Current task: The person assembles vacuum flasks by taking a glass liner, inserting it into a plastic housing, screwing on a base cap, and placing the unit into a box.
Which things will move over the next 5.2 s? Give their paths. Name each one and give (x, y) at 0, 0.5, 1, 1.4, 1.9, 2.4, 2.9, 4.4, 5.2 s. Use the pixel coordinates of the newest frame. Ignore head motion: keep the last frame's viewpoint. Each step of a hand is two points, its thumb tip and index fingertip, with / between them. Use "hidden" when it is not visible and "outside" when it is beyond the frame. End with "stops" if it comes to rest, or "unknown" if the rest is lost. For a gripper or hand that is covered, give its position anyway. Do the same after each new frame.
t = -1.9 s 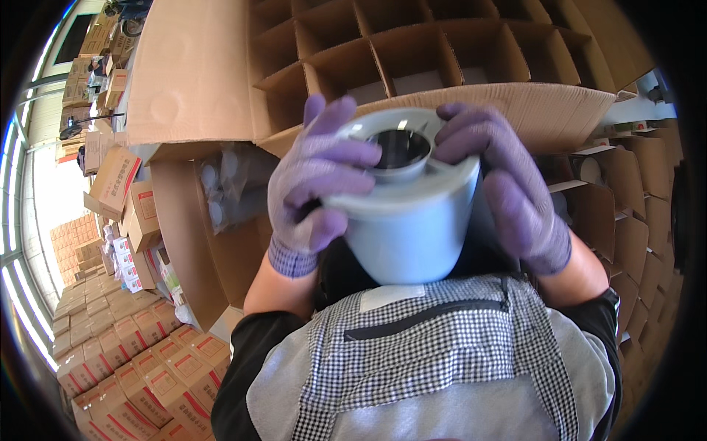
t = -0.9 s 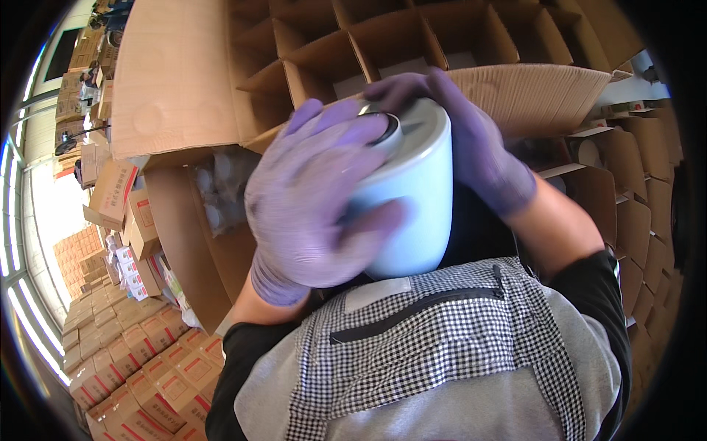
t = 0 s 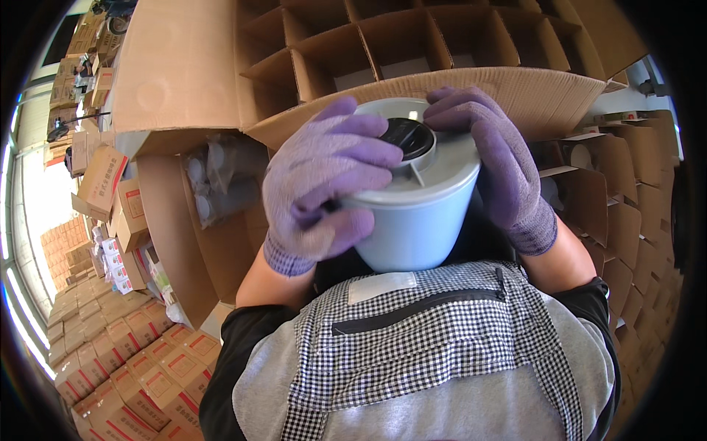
light blue plastic flask: (409, 207) (495, 257) (512, 272) (495, 281) (502, 264) (374, 210) (371, 190) (424, 174) (402, 213)
round grey base cap with black center: (403, 146) hidden hidden hidden hidden (361, 147) (381, 130) hidden hidden
clear plastic bag: hidden hidden hidden hidden hidden hidden (210, 168) (410, 138) (395, 158)
left hand: (382, 215)/(384, 175) (445, 206)/(430, 168) (462, 178)/(453, 176) (431, 198)/(428, 187) (441, 290)/(465, 290) (284, 214)/(290, 201) (213, 163)/(210, 164) (380, 318)/(383, 299) (445, 262)/(469, 261)
right hand: (457, 152)/(449, 122) (576, 279)/(580, 242) (586, 296)/(588, 282) (564, 295)/(553, 289) (571, 251)/(557, 236) (396, 171)/(392, 134) (415, 165)/(398, 115) (512, 282)/(500, 262) (478, 187)/(471, 162)

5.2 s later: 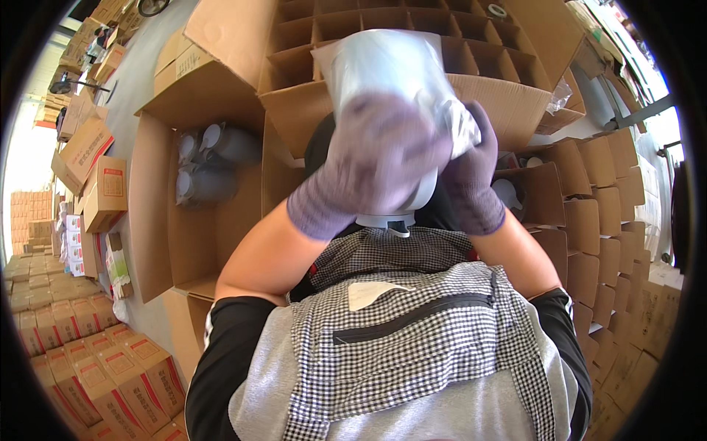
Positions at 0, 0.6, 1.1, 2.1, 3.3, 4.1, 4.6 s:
light blue plastic flask: (392, 127) (375, 119) (596, 358) (459, 380) hidden hidden hidden
clear plastic bag: (392, 83) (384, 87) (597, 355) (455, 378) hidden hidden hidden
light blue plastic flask housing: (232, 144) hidden hidden hidden (212, 144) (236, 178) (394, 155)
left hand: (427, 158)/(445, 143) (307, 190)/(309, 180) (498, 182)/(512, 177) (485, 220)/(472, 197) (227, 112)/(211, 108) (206, 246)/(173, 230) (361, 183)/(339, 132)
right hand: (446, 114)/(440, 107) (338, 150)/(338, 144) (609, 381)/(620, 382) (471, 397)/(473, 394) (533, 289)/(532, 279) (289, 109)/(299, 93) (394, 90)/(394, 87)

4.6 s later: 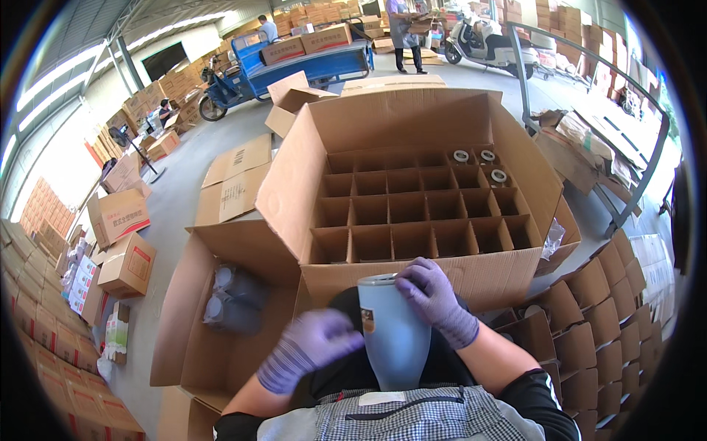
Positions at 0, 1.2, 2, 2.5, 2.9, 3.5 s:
light blue plastic flask housing: (394, 329) (402, 317) (395, 311) (401, 300) (385, 324) (404, 287)
round grey base cap with black center: (384, 279) (406, 289) (383, 205) (375, 218) (390, 215) (423, 207)
silver glass liner: (498, 176) (498, 176) (498, 176) (498, 176) (491, 172) (454, 163)
left hand: (366, 354)/(351, 311) (379, 281)/(401, 254) (388, 216)/(381, 205) (368, 195)/(360, 185) (488, 176)/(486, 166) (397, 130)/(400, 136)
right hand: (394, 285)/(394, 281) (441, 278)/(416, 259) (395, 235)/(398, 214) (426, 258)/(407, 269) (374, 264)/(360, 266) (468, 229)/(469, 208)

